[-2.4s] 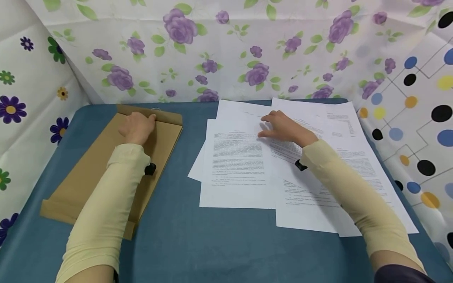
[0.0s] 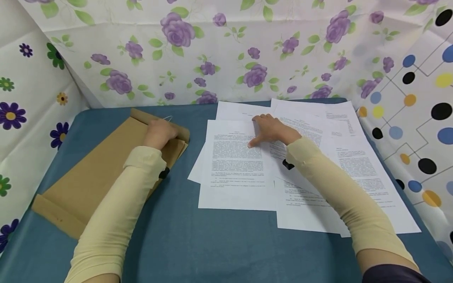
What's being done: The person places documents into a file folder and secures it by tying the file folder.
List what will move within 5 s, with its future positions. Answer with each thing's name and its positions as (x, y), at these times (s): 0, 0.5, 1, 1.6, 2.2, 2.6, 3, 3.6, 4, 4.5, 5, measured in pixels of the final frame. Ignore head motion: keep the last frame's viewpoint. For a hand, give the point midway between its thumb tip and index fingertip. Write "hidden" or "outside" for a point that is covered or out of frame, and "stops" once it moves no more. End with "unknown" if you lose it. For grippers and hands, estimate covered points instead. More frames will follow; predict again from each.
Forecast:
brown paper file envelope: (115, 170) (118, 171) (129, 161) (143, 148) (134, 146) (131, 145) stops
white printed sheet: (238, 162) (238, 162) (238, 162) (238, 162) (238, 162) (238, 162) (238, 162) (238, 160) (236, 156) (244, 142) (258, 122)
left hand: (168, 132) (171, 136) (181, 134) (194, 133) (183, 141) (181, 147) (178, 149) stops

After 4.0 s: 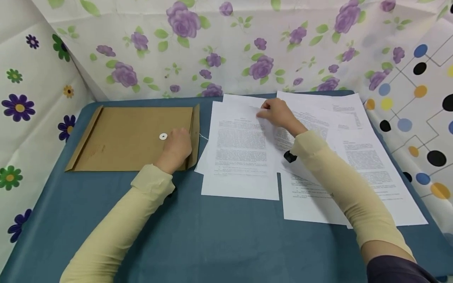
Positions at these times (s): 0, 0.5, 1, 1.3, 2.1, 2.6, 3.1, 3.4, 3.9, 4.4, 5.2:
white printed sheet: (242, 149) (250, 135) (266, 115) (256, 103) (246, 93) (244, 101) (235, 102) (233, 103) (231, 103) (229, 106) (221, 120)
right hand: (257, 116) (276, 104) (311, 93) (302, 81) (292, 71) (283, 79) (272, 87) (270, 89) (269, 94) (262, 101) (250, 123)

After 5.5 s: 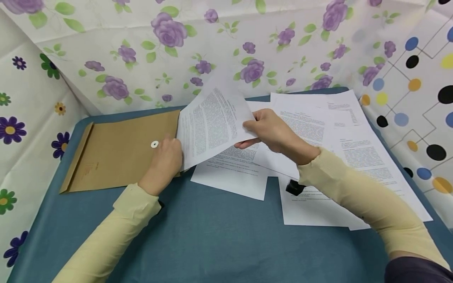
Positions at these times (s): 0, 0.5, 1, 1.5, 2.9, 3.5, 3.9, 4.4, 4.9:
white printed sheet: (204, 129) (193, 134) (187, 136) (183, 138) (181, 138) (180, 138) hidden hidden hidden
right hand: (235, 127) (210, 133) (200, 127) (192, 142) (182, 151) (182, 150) (191, 139) (230, 135) (270, 121)

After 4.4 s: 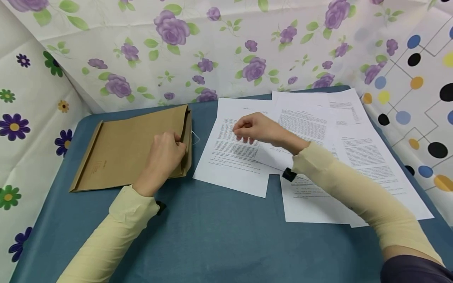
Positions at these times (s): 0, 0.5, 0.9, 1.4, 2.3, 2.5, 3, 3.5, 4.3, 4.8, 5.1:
white printed sheet: (298, 138) (298, 138) (298, 138) (298, 138) (298, 138) (298, 138) (298, 138) (297, 137) (302, 125) (304, 86) (284, 79)
right hand: (232, 133) (272, 119) (289, 109) (306, 109) (308, 106) (302, 106) (297, 106) (300, 110) (320, 89) (338, 61) (321, 57)

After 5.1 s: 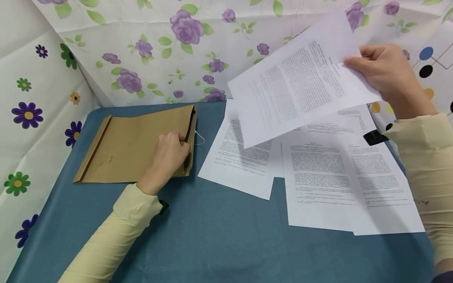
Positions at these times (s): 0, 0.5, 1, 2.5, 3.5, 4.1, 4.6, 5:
white printed sheet: (300, 83) (257, 105) (252, 113) (241, 115) (239, 117) (240, 118) (237, 114) (236, 110)
left hand: (182, 145) (183, 144) (182, 145) (186, 144) (188, 149) stops
right hand: (334, 64) (290, 84) (285, 88) (275, 87) (270, 82) (270, 92) stops

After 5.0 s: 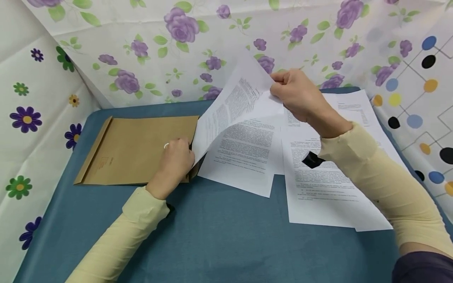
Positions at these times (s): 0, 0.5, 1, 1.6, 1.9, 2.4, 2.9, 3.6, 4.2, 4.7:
white printed sheet: (233, 108) (238, 125) (238, 124) (241, 122) (242, 126) (245, 126) (245, 131) (240, 136) (231, 131) (229, 121)
left hand: (186, 152) (187, 149) (186, 150) (186, 147) (185, 146) (185, 146) (186, 147) (186, 147) (193, 142) (189, 141)
right hand: (263, 89) (262, 111) (262, 106) (268, 109) (270, 114) (274, 116) (275, 122) (265, 130) (250, 128) (251, 121)

